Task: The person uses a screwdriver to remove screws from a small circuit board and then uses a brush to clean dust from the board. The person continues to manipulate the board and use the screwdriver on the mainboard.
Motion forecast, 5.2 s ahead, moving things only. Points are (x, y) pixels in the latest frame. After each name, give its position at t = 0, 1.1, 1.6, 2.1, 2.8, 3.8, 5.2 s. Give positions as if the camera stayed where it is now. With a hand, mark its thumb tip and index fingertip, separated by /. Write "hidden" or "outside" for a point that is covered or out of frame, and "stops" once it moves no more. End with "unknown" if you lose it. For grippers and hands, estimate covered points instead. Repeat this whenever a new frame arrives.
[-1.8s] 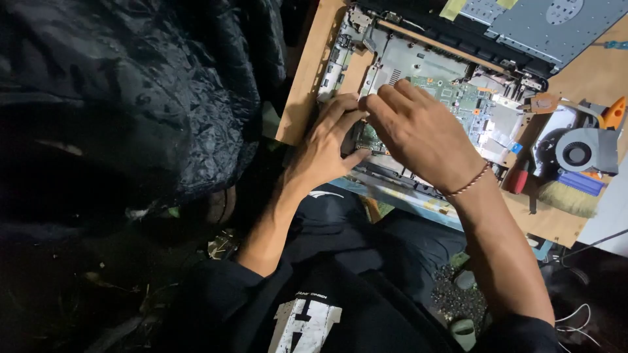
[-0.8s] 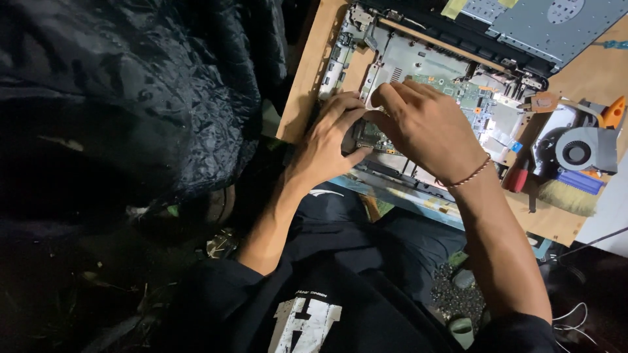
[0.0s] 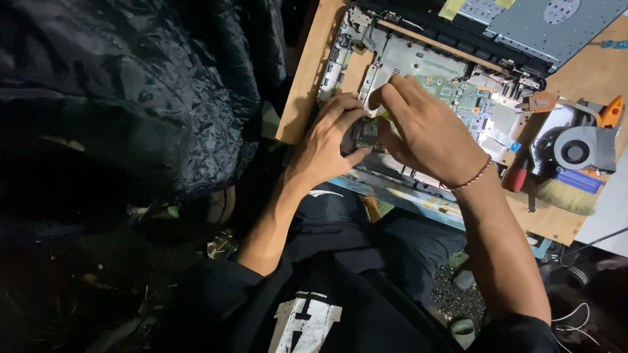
yellow-handled screwdriver: (384, 113) (388, 116) (425, 116) (421, 133) (429, 132) (433, 134) (471, 180)
left hand: (369, 150)/(368, 116) (371, 149)/(369, 116) (375, 147)/(369, 119) (369, 122)/(370, 121) (367, 120)/(365, 122) (362, 120)/(361, 127) (383, 151)/(389, 123)
right hand: (382, 130)/(384, 110) (385, 123)/(385, 117) (406, 113)/(412, 110) (424, 137)/(431, 132) (434, 137)/(440, 132) (438, 138)/(446, 131) (462, 161)/(458, 158)

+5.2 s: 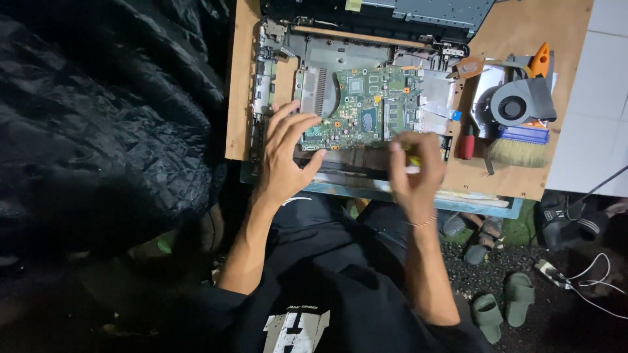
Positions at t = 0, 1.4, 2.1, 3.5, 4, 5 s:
yellow-handled screwdriver: (410, 157) (353, 137) (340, 134) (339, 128) (342, 128) (349, 132)
small circuit board with white label: (313, 133) (313, 133) (314, 131) (323, 126) (325, 125) (326, 132)
left hand: (324, 148)/(320, 120) (302, 128)/(309, 115) (317, 125)/(314, 122) (319, 124)/(319, 115) (321, 127)/(323, 130) (322, 135)/(324, 119)
right hand: (398, 141)/(393, 139) (356, 135)/(345, 135) (330, 131)/(328, 128) (346, 129)/(330, 120) (343, 131)/(332, 117) (339, 129)/(335, 128)

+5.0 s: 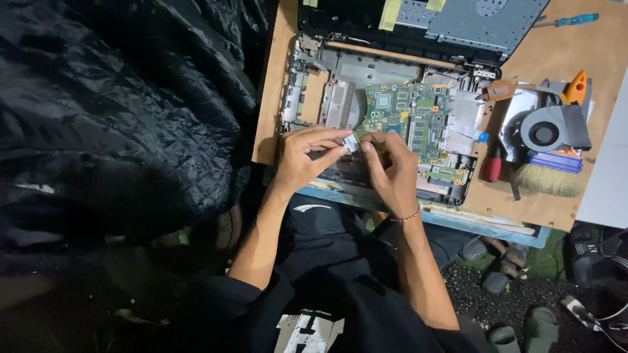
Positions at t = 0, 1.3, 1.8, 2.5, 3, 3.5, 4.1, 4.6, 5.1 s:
left hand: (346, 146)/(350, 131) (353, 156)/(354, 140) (354, 153)/(357, 136) (349, 145)/(352, 137) (344, 143)/(341, 143) (339, 142)/(349, 140) (348, 147)/(353, 137) (350, 148)/(349, 141) (346, 149)/(347, 141)
right hand: (364, 141)/(359, 140) (370, 144)/(361, 152) (370, 144)/(362, 153) (366, 148)/(357, 151) (360, 148)/(363, 144) (366, 148)/(362, 152) stops

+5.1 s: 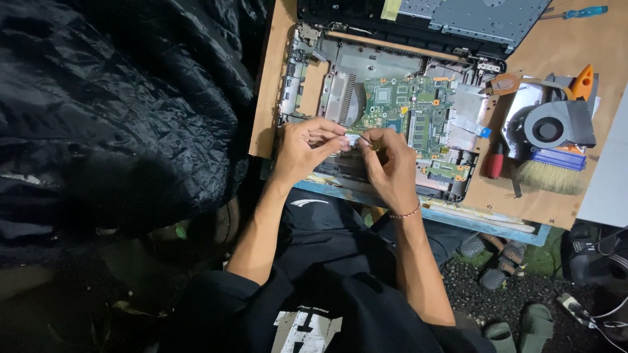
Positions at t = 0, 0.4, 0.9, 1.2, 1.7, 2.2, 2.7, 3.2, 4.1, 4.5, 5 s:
yellow-handled screwdriver: (374, 145) (377, 144) (389, 138) (426, 152) (490, 175) (499, 178) (528, 160) (543, 168) (523, 181) (516, 155) (469, 115)
right hand: (364, 141)/(360, 143) (371, 140)/(365, 140) (381, 141)/(377, 131) (440, 158)/(435, 140) (506, 177)/(513, 162) (504, 179)/(515, 170) (532, 166)/(519, 154) (549, 173)/(530, 163) (545, 190)/(527, 180) (526, 156)/(523, 150) (465, 124)/(478, 116)

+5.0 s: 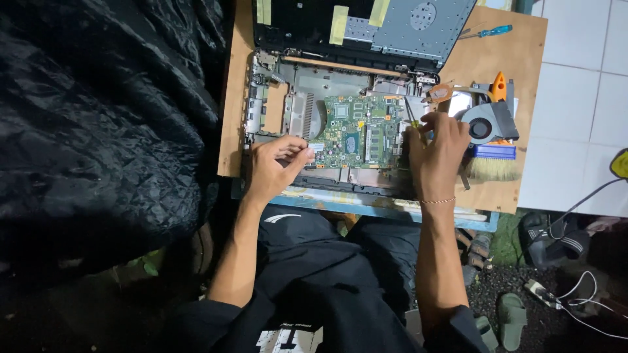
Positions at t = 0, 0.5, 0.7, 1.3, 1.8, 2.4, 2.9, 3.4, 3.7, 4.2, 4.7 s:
yellow-handled screwdriver: (414, 122) (405, 130) stops
small circuit board with white label: (316, 147) (317, 147) (316, 147) (315, 147) (313, 148) (308, 146) (310, 147) (304, 148) (299, 145) (303, 146) hidden
orange-handled paintbrush: (495, 147) (495, 147) (495, 147) (517, 152) (458, 148) (362, 138) (350, 138) (370, 144) (370, 151) (388, 143) (359, 148)
left hand: (312, 149)/(309, 151) (314, 152)/(312, 150) (313, 153)/(312, 150) (312, 152)/(311, 151) (310, 149)/(309, 153) (306, 149)/(306, 150) (306, 148)/(306, 150) (302, 149)/(301, 154) (295, 148)/(296, 155) (300, 147)/(301, 149) (304, 147)/(305, 146)
right hand: (413, 130)/(422, 122) (489, 151)/(537, 139) (483, 154)/(525, 145) (537, 153)/(542, 147) (420, 141)/(448, 131) (342, 147)/(349, 137) (337, 145)/(338, 145) (346, 150)/(358, 140) (352, 149)/(364, 147) (371, 140)/(379, 135) (348, 146)/(342, 127)

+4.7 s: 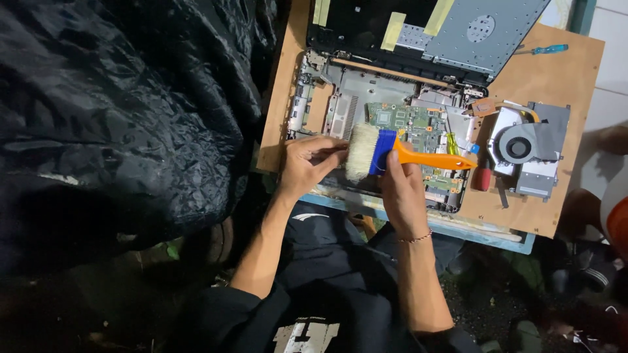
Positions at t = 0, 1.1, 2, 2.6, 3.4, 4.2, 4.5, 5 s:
small circuit board with white label: hidden (349, 145) (342, 137) (342, 136) (342, 136) (333, 129) (344, 141) (335, 128)
orange-handled paintbrush: (402, 155) (406, 151) (379, 163) (386, 172) (442, 152) (460, 162) (454, 162) (438, 161)
left hand: (351, 149)/(352, 147) (343, 145)/(341, 131) (340, 142)/(338, 132) (343, 142)/(341, 128) (347, 139)/(348, 128) (336, 132)/(337, 122) (349, 146)/(350, 135) (338, 131)/(339, 122)
right hand: (392, 152)/(386, 132) (391, 153)/(395, 149) (366, 163)/(376, 136) (374, 170)/(378, 152) (433, 153)/(442, 134) (448, 153)/(455, 140) (437, 153)/(443, 143) (425, 158)/(426, 145)

